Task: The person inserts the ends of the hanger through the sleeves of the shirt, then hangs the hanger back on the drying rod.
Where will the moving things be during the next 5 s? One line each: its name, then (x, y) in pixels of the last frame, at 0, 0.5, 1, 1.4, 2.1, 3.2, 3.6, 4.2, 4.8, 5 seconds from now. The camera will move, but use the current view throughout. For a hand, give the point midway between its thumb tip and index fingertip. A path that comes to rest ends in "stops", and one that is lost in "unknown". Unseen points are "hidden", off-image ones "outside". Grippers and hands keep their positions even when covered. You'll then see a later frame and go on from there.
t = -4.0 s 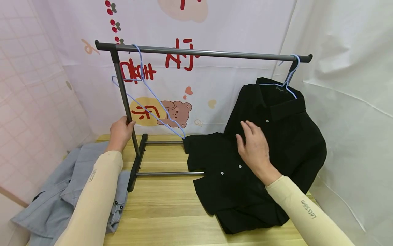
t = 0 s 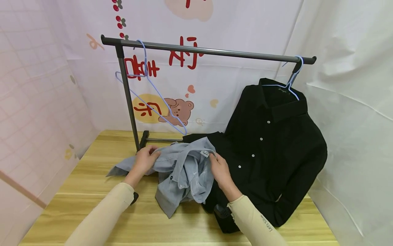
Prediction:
left hand: (162, 153) (168, 158) (157, 147) (158, 140) (155, 153) (146, 142) (141, 141) (156, 148) (166, 141) (168, 148)
right hand: (209, 157) (197, 163) (207, 155) (223, 140) (201, 177) (238, 160) unknown

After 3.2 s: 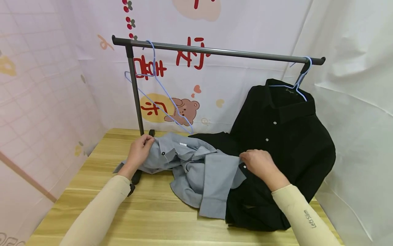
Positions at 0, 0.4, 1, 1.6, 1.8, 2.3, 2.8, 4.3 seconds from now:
left hand: (153, 140) (148, 140) (162, 146) (173, 140) (175, 147) (168, 150) stops

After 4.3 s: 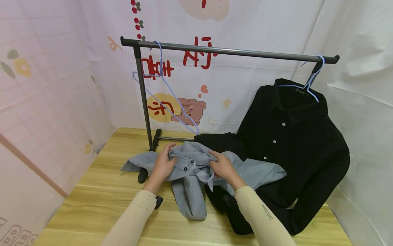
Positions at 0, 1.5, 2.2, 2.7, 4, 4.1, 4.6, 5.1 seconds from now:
light blue wire hanger: (165, 92) (165, 92) (165, 92) (165, 93) (209, 105) (213, 114) (231, 136) (232, 148)
left hand: (176, 150) (181, 159) (182, 158) (182, 158) (184, 156) (184, 156) (182, 154) (179, 150)
right hand: (209, 158) (215, 159) (207, 118) (178, 102) (235, 118) (240, 125) (263, 145) (266, 153)

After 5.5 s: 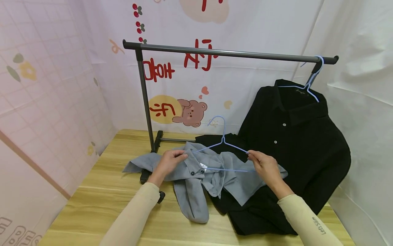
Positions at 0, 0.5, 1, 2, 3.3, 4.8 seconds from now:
light blue wire hanger: (221, 153) (207, 156) (200, 155) (217, 162) (235, 155) (233, 156)
left hand: (187, 154) (190, 153) (196, 150) (190, 158) (156, 157) (110, 146)
right hand: (250, 155) (234, 156) (224, 160) (219, 160) (238, 152) (237, 153)

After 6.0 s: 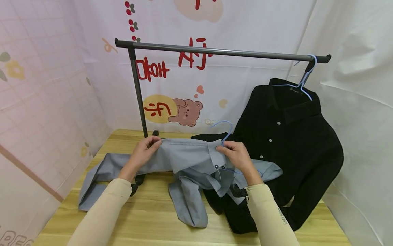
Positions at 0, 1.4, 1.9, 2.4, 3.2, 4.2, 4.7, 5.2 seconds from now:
light blue wire hanger: (219, 154) (201, 159) (180, 147) (174, 143) (173, 144) (168, 149) (170, 149) (175, 147)
left hand: (160, 142) (192, 157) (173, 147) (167, 142) (164, 146) (162, 147) (165, 150) (172, 144)
right hand: (225, 152) (202, 154) (221, 152) (218, 157) (229, 146) (226, 150) (230, 149) (219, 154)

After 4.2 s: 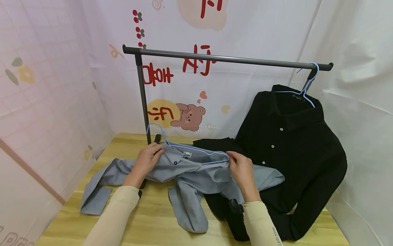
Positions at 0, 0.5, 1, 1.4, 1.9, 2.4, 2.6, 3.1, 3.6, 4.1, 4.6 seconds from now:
light blue wire hanger: (172, 152) (173, 153) (178, 151) (179, 151) (174, 151) (175, 154) (178, 155) (191, 153) (196, 153) stops
left hand: (166, 151) (168, 154) (176, 148) (179, 148) (172, 152) (172, 157) (174, 157) (161, 158) (156, 157) (142, 154) (151, 148)
right hand: (229, 155) (234, 154) (223, 158) (196, 170) (216, 155) (210, 162) (211, 161) (219, 159) stops

